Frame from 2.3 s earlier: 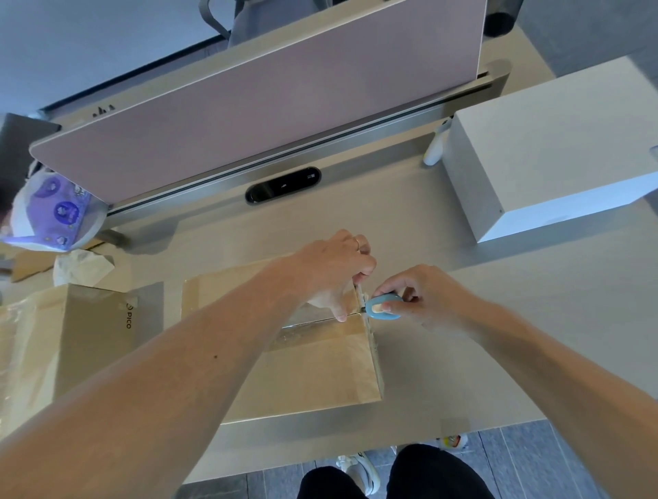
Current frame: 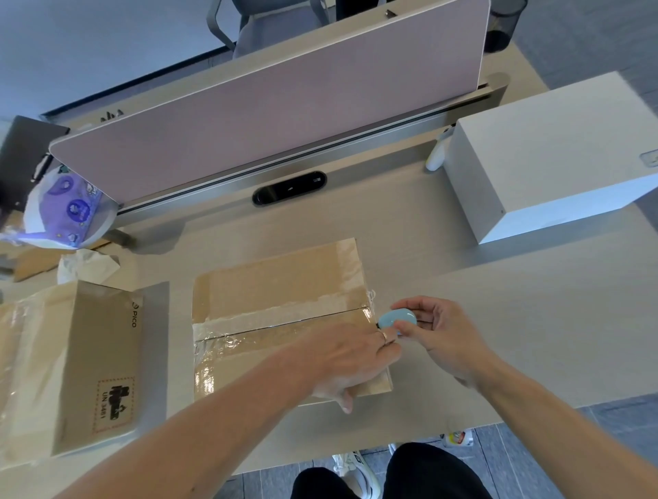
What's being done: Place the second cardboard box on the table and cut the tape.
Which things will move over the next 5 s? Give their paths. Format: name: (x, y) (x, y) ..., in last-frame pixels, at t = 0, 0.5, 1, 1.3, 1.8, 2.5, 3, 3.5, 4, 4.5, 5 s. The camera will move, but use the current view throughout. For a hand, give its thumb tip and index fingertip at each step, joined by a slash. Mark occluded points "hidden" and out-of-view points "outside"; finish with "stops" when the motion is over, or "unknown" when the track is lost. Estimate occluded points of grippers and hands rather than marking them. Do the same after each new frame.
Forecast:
small light blue box cutter: (397, 320) (393, 319) (419, 284) (398, 296) (270, 309) (169, 350) (172, 340) (176, 333) (174, 339) (173, 347) (169, 350)
brown taped cardboard box: hidden hidden (285, 326) (283, 329) (271, 345) (264, 347) (265, 343) (259, 342) (262, 341) (257, 343) (263, 343)
right hand: (393, 326)/(391, 310) (388, 325)/(391, 310) (417, 284)/(422, 276) (398, 296)/(402, 287) (259, 310)/(274, 299) (171, 315)/(193, 317) (159, 307)/(194, 307) (152, 305)/(196, 306) (155, 303)/(198, 302) (148, 303)/(198, 300) (155, 301)/(198, 300)

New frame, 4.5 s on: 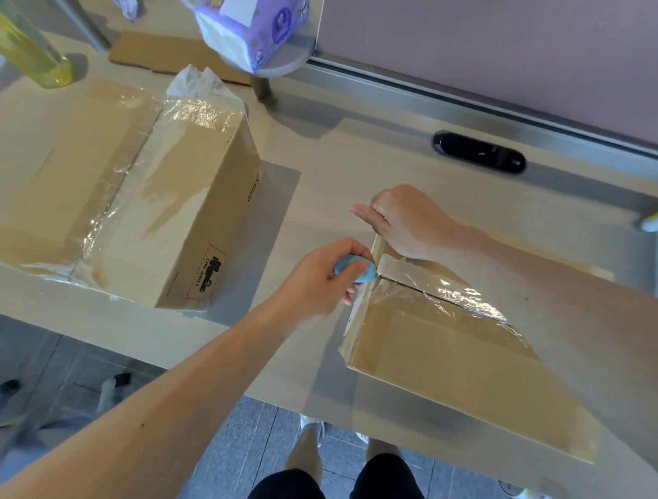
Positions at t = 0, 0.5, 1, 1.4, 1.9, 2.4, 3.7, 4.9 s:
small light blue box cutter: (355, 269) (351, 271) (316, 299) (362, 291) (441, 290) (583, 311) outside outside
brown taped cardboard box: (475, 327) (475, 329) (477, 331) (483, 326) (487, 326) (501, 326) (509, 323) (505, 320)
left hand: (361, 259)/(371, 266) (357, 263)/(364, 269) (321, 290)/(330, 289) (365, 288)/(379, 282) (420, 284)/(429, 278) (522, 296)/(543, 296) (656, 358)/(638, 356) outside/(654, 357)
right hand: (352, 202)/(389, 229) (352, 201)/(390, 228) (366, 221)/(380, 226) (508, 296)/(524, 276) (601, 395)/(605, 390) (621, 372)/(615, 374) (617, 365)/(607, 372) (618, 365)/(603, 376)

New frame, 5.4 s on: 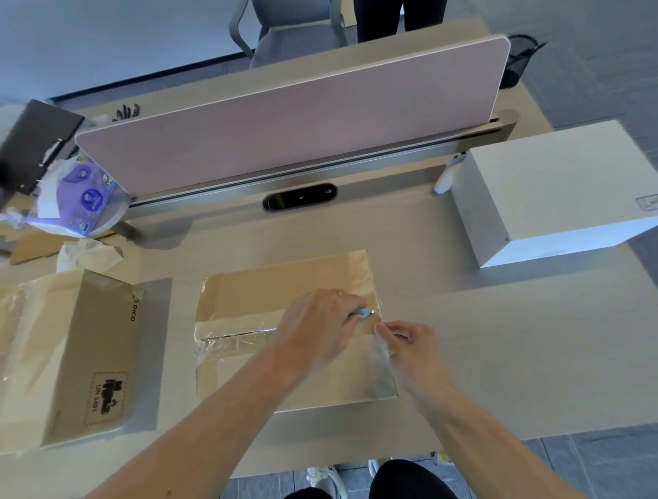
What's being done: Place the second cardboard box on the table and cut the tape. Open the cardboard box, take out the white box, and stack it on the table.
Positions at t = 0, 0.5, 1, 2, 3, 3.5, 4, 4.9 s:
small light blue box cutter: (360, 313) (305, 321) (170, 348) (444, 411) stops
brown taped cardboard box: (289, 330) (290, 333) (286, 337) (285, 344) (299, 362) (292, 350) (283, 374) (292, 345)
left hand: (360, 311)/(364, 312) (283, 330)/(296, 329) (149, 357)/(165, 350) (319, 389)/(301, 316) (313, 373)/(297, 416) (283, 419)/(272, 408) (261, 372)/(250, 322) (243, 270)/(255, 259)
right hand: (377, 322)/(368, 331) (377, 324)/(369, 333) (376, 327)/(366, 340) (445, 414)/(453, 415) (433, 361)/(434, 365) (351, 405)/(351, 398) (307, 367)/(317, 310) (309, 263)/(313, 249)

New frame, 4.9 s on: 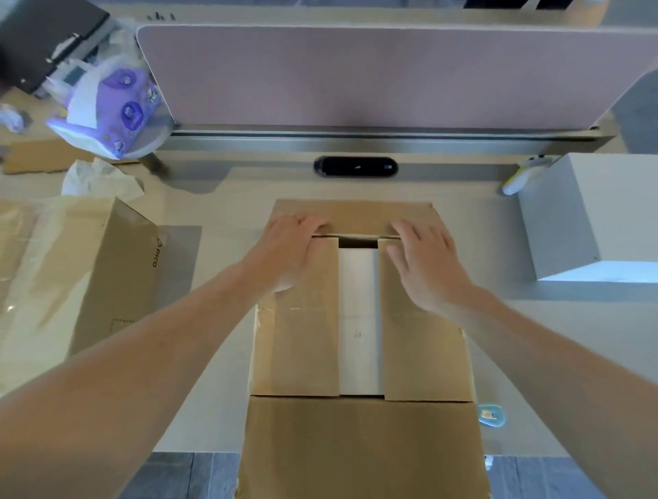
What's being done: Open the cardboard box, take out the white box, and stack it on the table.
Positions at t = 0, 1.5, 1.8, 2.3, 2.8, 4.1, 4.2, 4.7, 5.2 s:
brown taped cardboard box: (360, 329) (361, 347) (358, 313) stops
white box: (359, 322) (359, 322) (360, 321) (357, 320) (356, 313) (635, 172) outside outside (647, 199)
left hand: (315, 236)/(325, 226) (254, 310)/(248, 297) (300, 324)/(274, 288) (317, 316)/(279, 272) (283, 303)/(268, 273) outside outside outside outside
right hand: (395, 244)/(394, 228) (464, 325)/(465, 322) (427, 332)/(445, 301) (407, 327)/(439, 293) (414, 325)/(433, 284) outside outside outside outside

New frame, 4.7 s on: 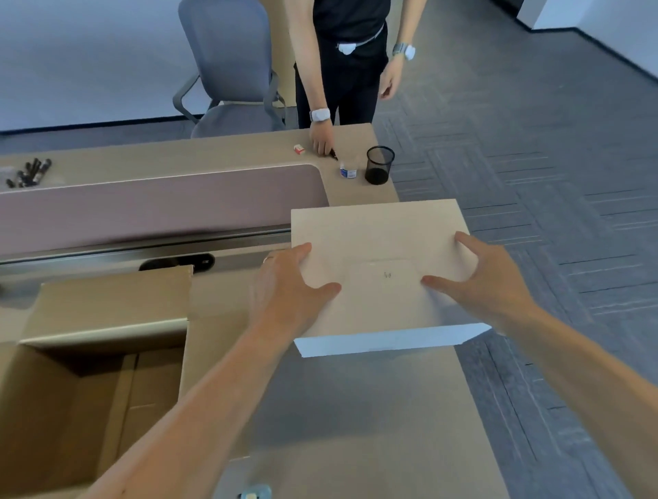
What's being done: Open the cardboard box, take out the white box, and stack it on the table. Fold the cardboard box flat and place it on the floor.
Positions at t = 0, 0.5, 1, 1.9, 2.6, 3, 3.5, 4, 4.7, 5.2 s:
brown taped cardboard box: (93, 401) (93, 401) (93, 401) (93, 401) (93, 401) (109, 409) (88, 361) outside (43, 411) (93, 396)
white box: (383, 275) (384, 265) (391, 248) (378, 249) stops
left hand: (337, 281)/(306, 237) (371, 320)/(334, 241) (380, 292)/(341, 224) (260, 329)/(229, 257) (8, 403)/outside (27, 339)/(29, 360) outside outside outside outside
right hand: (421, 278)/(457, 232) (433, 318)/(443, 229) (443, 292)/(448, 217) (277, 315)/(292, 241) (124, 366)/(178, 337) (154, 317)/(203, 336) (124, 259)/(190, 277) (46, 336)/(14, 341) (94, 417)/(126, 399) (155, 430)/(186, 424)

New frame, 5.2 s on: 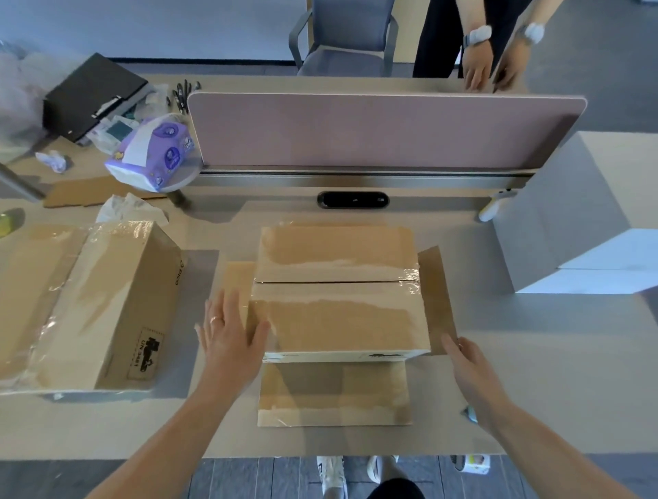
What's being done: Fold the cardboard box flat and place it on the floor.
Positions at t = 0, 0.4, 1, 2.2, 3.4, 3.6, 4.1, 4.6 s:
small light blue box cutter: (471, 415) (471, 415) (478, 411) (438, 282) (438, 278) (442, 276) (438, 275) (436, 281)
brown taped cardboard box: (337, 303) (335, 298) (335, 298) (361, 302) stops
left hand: (263, 321)/(245, 296) (385, 318)/(379, 278) (389, 319)/(383, 283) (415, 292)/(433, 263) stops
right hand: (444, 335)/(447, 338) (490, 375)/(491, 366) (476, 410)/(476, 398) (439, 275)/(439, 272) (440, 272)/(437, 268) (444, 270)/(443, 267) (439, 269)/(437, 265) (437, 276)/(434, 273)

